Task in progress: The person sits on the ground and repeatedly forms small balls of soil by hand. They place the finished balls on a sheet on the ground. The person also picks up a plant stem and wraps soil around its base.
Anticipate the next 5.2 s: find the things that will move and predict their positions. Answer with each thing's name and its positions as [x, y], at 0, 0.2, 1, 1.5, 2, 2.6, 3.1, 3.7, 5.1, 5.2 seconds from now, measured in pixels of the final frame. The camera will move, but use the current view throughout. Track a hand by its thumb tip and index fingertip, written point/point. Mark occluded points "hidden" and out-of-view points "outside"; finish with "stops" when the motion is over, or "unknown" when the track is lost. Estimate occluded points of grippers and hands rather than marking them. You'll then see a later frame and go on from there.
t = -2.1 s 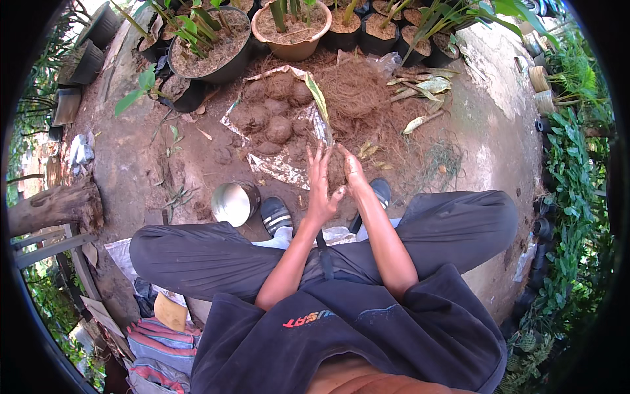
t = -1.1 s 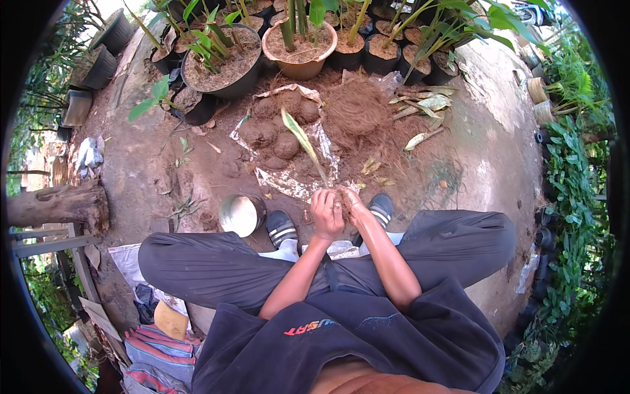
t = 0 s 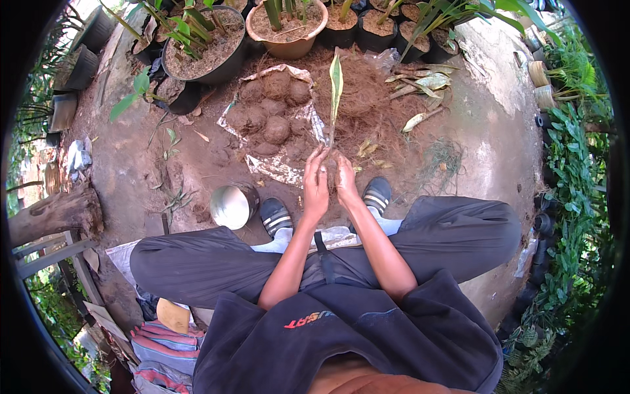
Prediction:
soil ball with a long-leafed plant stem: [330, 169] [333, 168] [308, 174] [327, 172] [323, 179] [313, 169] [305, 169] [312, 169] [320, 173] [320, 173]
left hand: [325, 167]/[327, 152] [319, 162]/[321, 143] [314, 169]/[309, 160] [334, 177]/[328, 155] [328, 181]/[328, 166] [306, 160]/[305, 154] [291, 163]/[306, 152] [298, 161]/[306, 152] [307, 164]/[313, 156] [309, 163]/[314, 157]
right hand: [339, 155]/[329, 151] [346, 148]/[334, 147] [331, 150]/[313, 159] [335, 150]/[321, 150] [329, 163]/[319, 160] [326, 161]/[322, 153] [325, 164]/[319, 157] [318, 164]/[321, 153] [321, 163]/[324, 160] [322, 163]/[324, 160]

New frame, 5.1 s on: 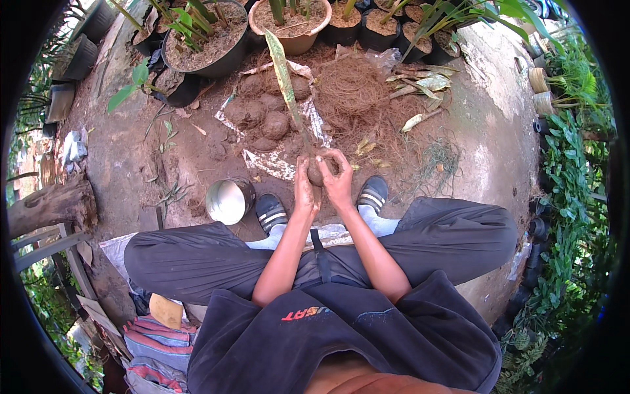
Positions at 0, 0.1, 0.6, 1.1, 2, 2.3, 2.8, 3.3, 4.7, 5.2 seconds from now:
soil ball with a long-leafed plant stem: [318, 170] [319, 171] [329, 169] [339, 170] [344, 169] [340, 174] [328, 183] [334, 182] [328, 171] [301, 169]
left hand: [306, 160]/[312, 153] [307, 160]/[313, 154] [320, 161]/[322, 154] [336, 169]/[330, 160] [335, 174]/[330, 158] [329, 181]/[324, 172] [315, 166]/[300, 154] [328, 172]/[306, 147] [313, 161]/[320, 153] [299, 158]/[297, 152]
right hand: [319, 160]/[323, 157] [321, 160]/[323, 158] [341, 152]/[340, 151] [350, 152]/[340, 148] [359, 156]/[338, 151] [348, 154]/[330, 155] [333, 164]/[322, 164] [339, 161]/[325, 162] [350, 153]/[337, 149] [336, 153]/[322, 153]

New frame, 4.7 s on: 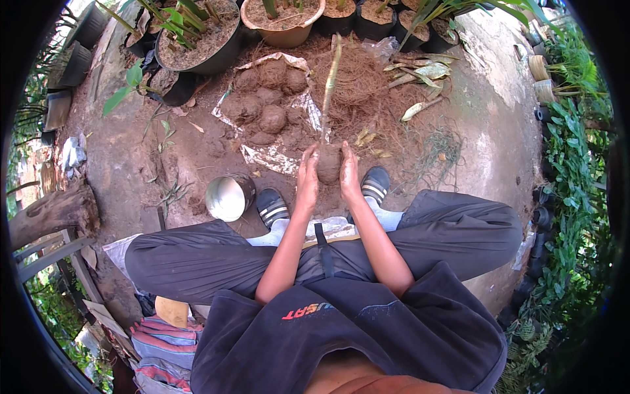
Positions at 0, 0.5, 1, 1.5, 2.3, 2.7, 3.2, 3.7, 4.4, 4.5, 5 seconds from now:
soil ball with a long-leafed plant stem: [328, 164] [300, 163] [242, 159] [245, 168] [257, 160] [280, 156] [290, 158] [291, 160] [288, 157] [288, 156] [313, 162]
large clump of wet soil: [294, 139] [294, 139] [294, 139] [283, 149] [296, 136] [302, 145] [291, 148] [299, 147] hidden hidden hidden
left hand: [312, 154]/[318, 146] [297, 151]/[296, 145] [233, 156]/[233, 152] [242, 158]/[233, 159] [266, 155]/[253, 152] [290, 154]/[276, 145] [271, 158]/[282, 144] [285, 154]/[285, 145] [290, 154]/[277, 144] [296, 154]/[279, 144] [315, 174]/[304, 153]
right hand: [349, 145]/[336, 141] [335, 144]/[321, 145] [330, 152]/[330, 151] [297, 159]/[293, 137] [322, 127]/[317, 126] [334, 131]/[325, 125] [294, 158]/[298, 136] [299, 152]/[309, 139] [300, 146]/[305, 137] [304, 144]/[306, 138] [325, 146]/[313, 148]

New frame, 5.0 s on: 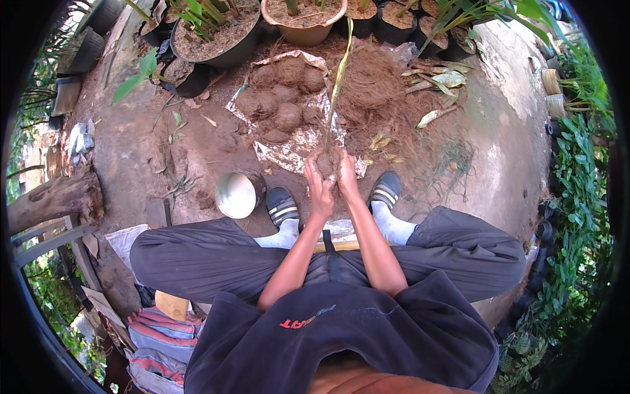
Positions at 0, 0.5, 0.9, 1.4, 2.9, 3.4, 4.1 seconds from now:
soil ball with a long-leafed plant stem: [328, 164] [313, 156] [303, 155] [329, 147] [328, 159] [324, 163] [323, 169]
left hand: [331, 176]/[320, 154] [316, 153]/[305, 138] [297, 148]/[290, 144] [320, 147]/[310, 131] [334, 164]/[329, 149] [334, 164]/[330, 154] [323, 165]/[321, 156]
right hand: [341, 149]/[329, 149] [325, 135]/[310, 138] [304, 138]/[309, 135] [337, 125]/[320, 128] [339, 138]/[321, 139] [331, 146]/[318, 147] [330, 152]/[317, 150]

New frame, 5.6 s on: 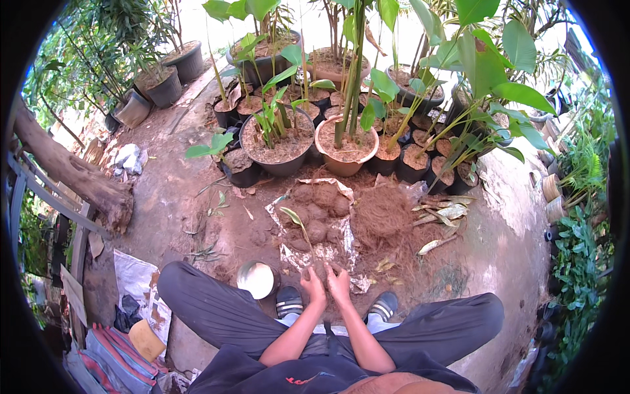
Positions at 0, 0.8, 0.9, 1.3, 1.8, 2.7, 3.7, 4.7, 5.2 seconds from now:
soil ball with a long-leafed plant stem: [320, 273] [334, 276] [335, 274] [333, 274] [326, 272] [325, 273] [334, 270] [300, 256] [295, 254]
left hand: [310, 267]/[314, 265] [345, 278]/[339, 268] [347, 277]/[343, 265] [343, 277]/[341, 266] [332, 267]/[328, 263] [336, 273]/[330, 266] [335, 271]/[330, 256] [281, 259]/[292, 250] [277, 256]/[288, 242]
right hand: [327, 266]/[330, 264] [345, 267]/[332, 265] [348, 266]/[335, 264] [345, 269]/[335, 267] [339, 264]/[329, 262] [335, 267]/[326, 266] [345, 263]/[335, 259] [355, 265]/[353, 264] [341, 274]/[346, 264]

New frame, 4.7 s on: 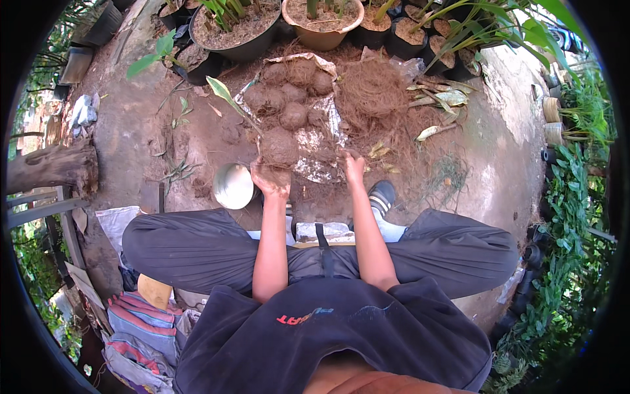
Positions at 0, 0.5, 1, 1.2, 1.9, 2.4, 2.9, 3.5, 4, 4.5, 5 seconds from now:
soil ball with a long-leafed plant stem: [278, 149] [270, 148] [282, 152] [279, 151] [288, 153] [300, 154] [303, 158] [293, 158] [279, 159] [294, 158] [309, 158]
small clump of wet soil: [330, 155] [326, 154] [332, 153] [334, 152] [333, 137] [330, 138] hidden hidden hidden hidden hidden
left hand: [256, 157]/[267, 143] [248, 156]/[259, 136] [275, 156]/[275, 139] [272, 157]/[272, 145] [280, 154]/[278, 142] [305, 156]/[289, 143] [289, 155]/[297, 145] [282, 157]/[288, 150] [264, 156]/[271, 150] [280, 156]/[283, 148] [302, 157]/[293, 150]
right hand: [344, 151]/[341, 149] [329, 162]/[333, 150] [335, 148]/[336, 149] [326, 156]/[335, 147] [325, 142]/[333, 133] [323, 142]/[326, 122] [302, 152]/[301, 143] [311, 158]/[323, 146] [350, 149]/[354, 150] [336, 181]/[343, 176] [336, 157]/[341, 143]

